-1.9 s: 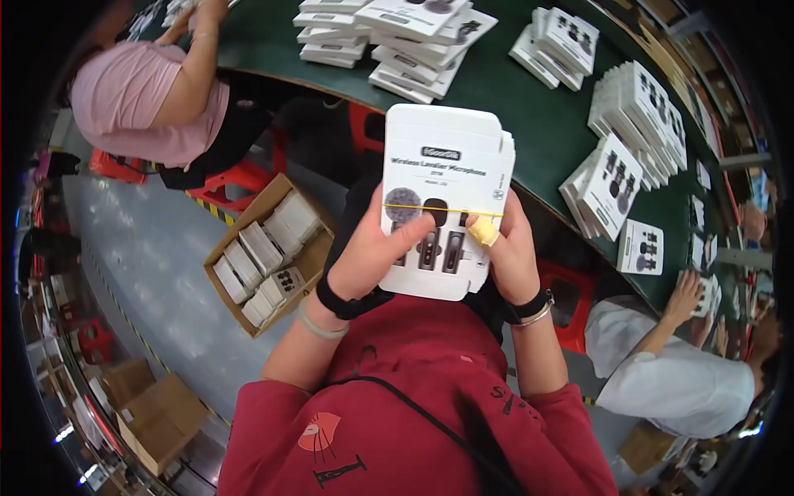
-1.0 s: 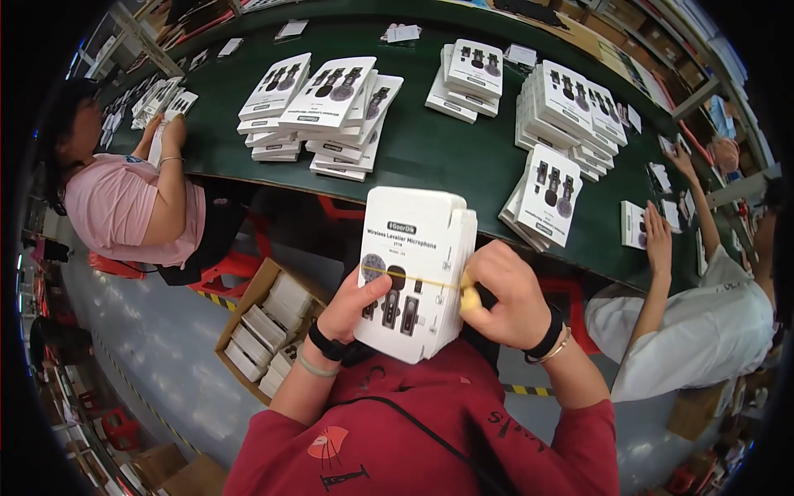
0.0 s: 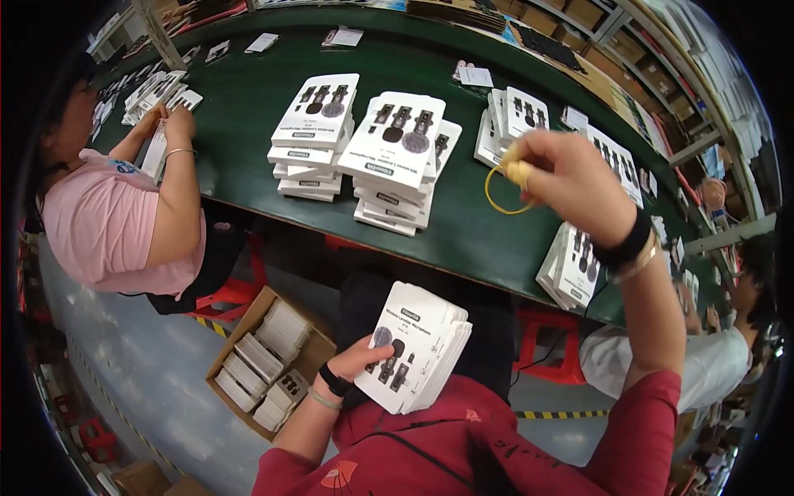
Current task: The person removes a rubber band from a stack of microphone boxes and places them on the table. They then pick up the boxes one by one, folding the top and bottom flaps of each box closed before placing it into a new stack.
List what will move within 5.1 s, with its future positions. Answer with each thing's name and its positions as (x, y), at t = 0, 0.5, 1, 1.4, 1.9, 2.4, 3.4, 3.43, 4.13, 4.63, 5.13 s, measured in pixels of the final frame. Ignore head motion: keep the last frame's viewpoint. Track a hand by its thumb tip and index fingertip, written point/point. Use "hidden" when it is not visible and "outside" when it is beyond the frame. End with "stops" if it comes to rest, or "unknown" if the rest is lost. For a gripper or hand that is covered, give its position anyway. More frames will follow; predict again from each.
stack of flat white microphone boxes: (412, 347) (386, 343) (403, 339) (415, 358) (446, 338) (475, 341) (511, 223) (512, 224) (507, 225) (521, 230) (521, 230)
yellow rubber band: (509, 190) (447, 48) hidden hidden hidden hidden hidden hidden hidden hidden hidden
folded white microphone box: (579, 263) (579, 263) (579, 263) (579, 263) (579, 263) (579, 263) (579, 263) (579, 263) (599, 241) (606, 252) (607, 258)
pile of folded white microphone boxes: (564, 270) (564, 270) (564, 270) (564, 270) (564, 270) (564, 270) (564, 270) (564, 270) (564, 270) (587, 259) (597, 264)
left hand: (391, 353)/(405, 340) (360, 347)/(373, 338) (382, 327)/(431, 329) (403, 357)/(456, 355) (441, 330)/(488, 335) (468, 322)/(526, 340) (503, 216)/(491, 207) (503, 216)/(491, 207) (507, 219)/(492, 208) (583, 286)/(580, 249) (581, 288)/(581, 257)
right hand: (514, 168)/(514, 171) (495, 26)/(494, 24) (524, 204)/(511, 180) (531, 387)/(525, 373) (539, 368)/(533, 307) (536, 334)/(491, 321) (532, 282)/(542, 252) (539, 278)/(549, 249) (594, 267)/(616, 242) (590, 275)/(620, 259) (592, 281)/(618, 265)

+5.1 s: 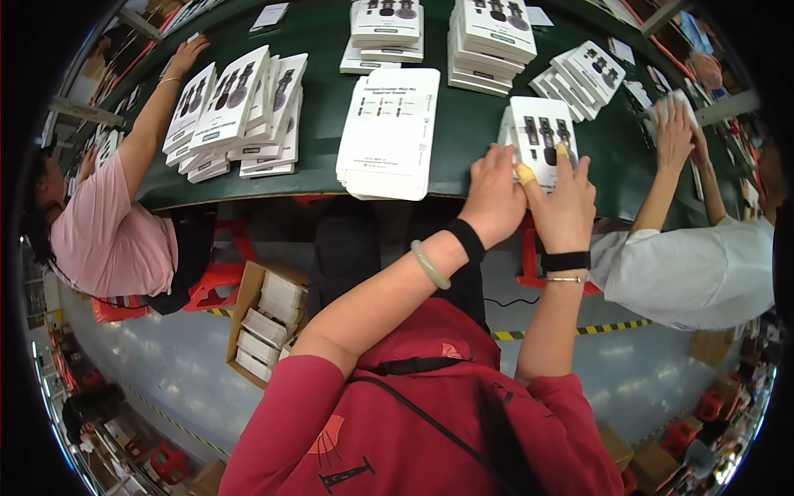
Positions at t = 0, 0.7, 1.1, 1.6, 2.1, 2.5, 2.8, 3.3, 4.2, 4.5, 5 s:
white microphone box: (392, 133) (399, 136) (397, 135) (388, 123) (407, 182) (403, 270) (419, 281) (413, 293) (415, 308) (416, 319) (408, 327)
left hand: (516, 184)/(507, 147) (369, 122)/(343, 116) (370, 121)/(348, 128) (342, 99)/(341, 104) (366, 177)/(366, 169) (383, 319)/(434, 268) (397, 325)/(434, 284) (393, 294)/(387, 252) (394, 299)/(385, 261) (396, 298)/(384, 256) (397, 290)/(405, 272)
right hand: (524, 173)/(563, 148) (541, 174)/(567, 149) (532, 177)/(560, 149) (516, 148)/(534, 117) (427, 156)/(443, 133) (427, 265)/(448, 256) (450, 284)/(461, 274) (452, 289)/(453, 267) (467, 281)/(445, 261) (450, 302)/(430, 283) (440, 298)/(422, 276)

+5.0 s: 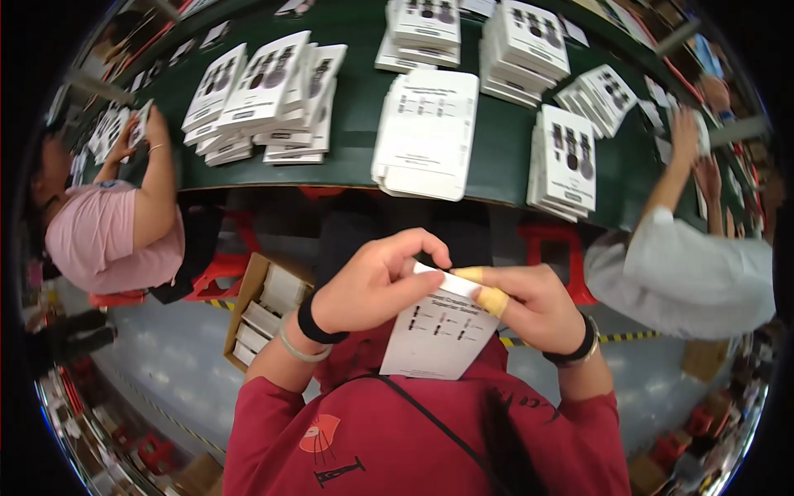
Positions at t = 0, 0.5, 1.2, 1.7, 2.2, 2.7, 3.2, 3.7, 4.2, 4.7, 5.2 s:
white microphone box: (440, 324) (439, 326) (440, 319) (440, 333) (441, 328) (440, 338) (440, 330) (441, 329) (453, 335) (457, 342) (463, 342)
left hand: (436, 285)/(445, 267) (428, 267)/(425, 266) (439, 249)/(435, 254) (436, 281)/(430, 278) (441, 277)/(428, 273) (429, 292)/(425, 290) (427, 279)/(426, 277) (438, 308)/(439, 272) (464, 345)/(456, 255) (464, 341)/(449, 262) (480, 353)/(465, 264)
right hand: (479, 295)/(461, 273) (469, 283)/(447, 274) (471, 268)/(465, 260) (475, 288)/(474, 275) (475, 286)/(479, 281) (471, 297)/(474, 291) (475, 291)/(467, 279) (485, 293)/(482, 280) (469, 300)/(448, 283) (474, 304)/(459, 289) (483, 306)/(475, 298)

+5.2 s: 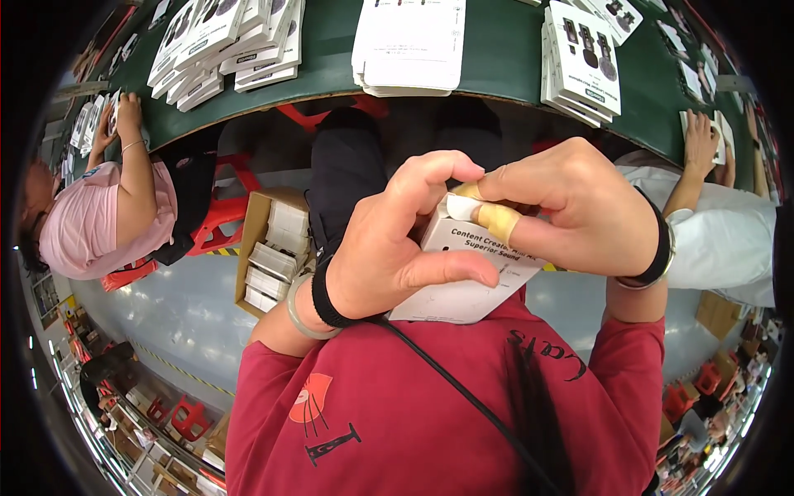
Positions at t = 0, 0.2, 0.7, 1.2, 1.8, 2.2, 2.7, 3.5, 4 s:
white microphone box: (465, 260) (470, 262) (460, 268) (450, 245) (611, 98) (599, 53) stops
white microphone box: (413, 31) (413, 31) (413, 31) (413, 31) (413, 31) (413, 23) (472, 18) (429, 188) (434, 201)
left hand: (489, 275)/(464, 158) (483, 283)/(459, 162) (484, 269)/(469, 167) (432, 208)/(421, 173) (427, 49)/(386, 3) (385, 34)/(355, 25) (385, 32)/(382, 30) (400, 231)/(470, 182) (403, 198)/(400, 152)
right hand: (490, 212)/(479, 202) (484, 217)/(479, 209) (490, 229)/(476, 203) (502, 215)/(508, 205) (672, 150)/(686, 113) (611, 107)/(616, 87) (569, 63)/(576, 25) (487, 189)/(498, 165) (483, 204)/(477, 163)

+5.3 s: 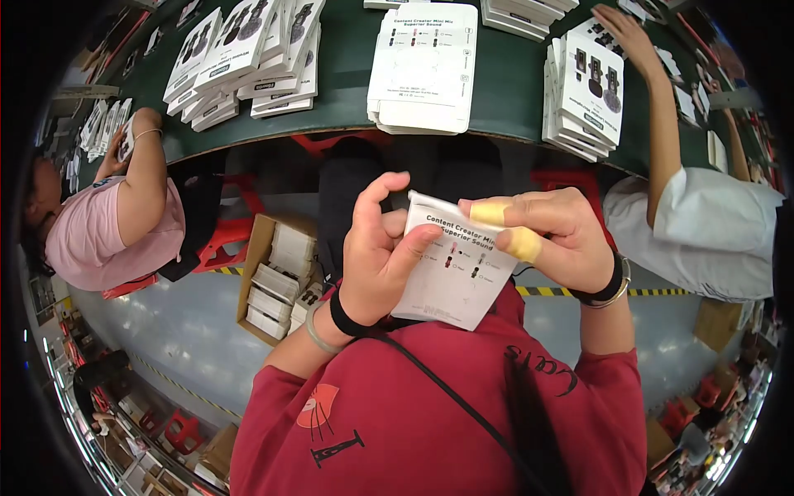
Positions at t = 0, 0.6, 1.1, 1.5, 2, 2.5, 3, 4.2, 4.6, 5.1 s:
white microphone box: (457, 262) (452, 269) (452, 275) (456, 285) (555, 195) (590, 78) (662, 67) stops
white microphone box: (427, 68) (427, 68) (427, 68) (427, 68) (427, 68) (421, 64) (487, 132) (443, 248) (459, 266) (448, 283)
left hand: (428, 227)/(415, 188) (449, 214)/(450, 208) (441, 213)/(435, 210) (444, 246)/(427, 240) (447, 154)/(428, 109) (400, 72)/(366, 54) (432, 167)/(422, 151) (416, 245)/(419, 200) (423, 256)/(426, 209) (431, 256)/(417, 211)
right hand: (499, 237)/(472, 207) (495, 229)/(474, 211) (492, 232)/(484, 220) (500, 252)/(505, 231) (623, 226)/(637, 178) (602, 137)/(608, 112) (522, 143)/(543, 108) (490, 250)/(487, 218) (508, 229)/(477, 202) (487, 280)/(468, 244)

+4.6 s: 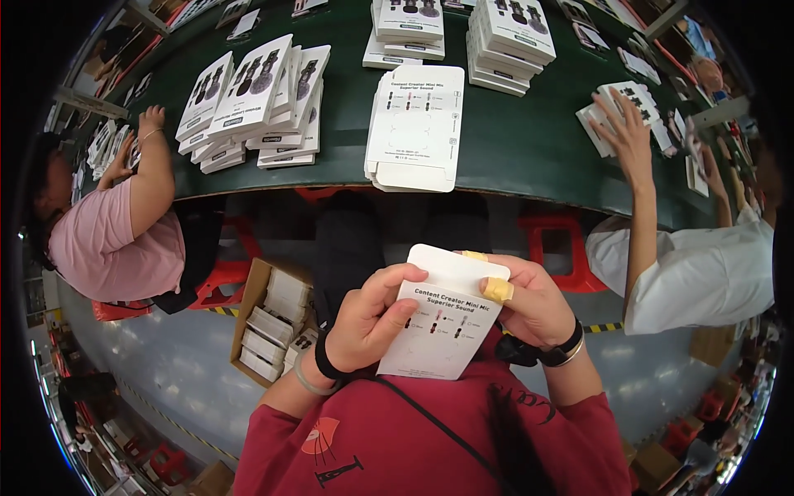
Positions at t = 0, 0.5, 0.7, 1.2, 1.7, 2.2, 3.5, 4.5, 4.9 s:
white microphone box: (443, 312) (433, 328) (434, 329) (435, 335) (435, 336) (439, 339) (454, 352) (460, 318) (561, 186)
left hand: (411, 304)/(412, 263) (417, 305)/(404, 265) (422, 299)/(417, 263) (429, 295)/(424, 289) (430, 294)/(422, 290) (433, 292)/(420, 290) (456, 316)/(442, 307) (444, 271)/(441, 270) (426, 162)/(399, 116)
right hand: (485, 277)/(457, 254) (467, 323)/(449, 292) (464, 315)/(452, 287) (472, 305)/(455, 287) (474, 307)/(469, 291) (475, 308)/(478, 296) (484, 320)/(486, 309) (503, 315)/(507, 291) (593, 223)/(601, 201)

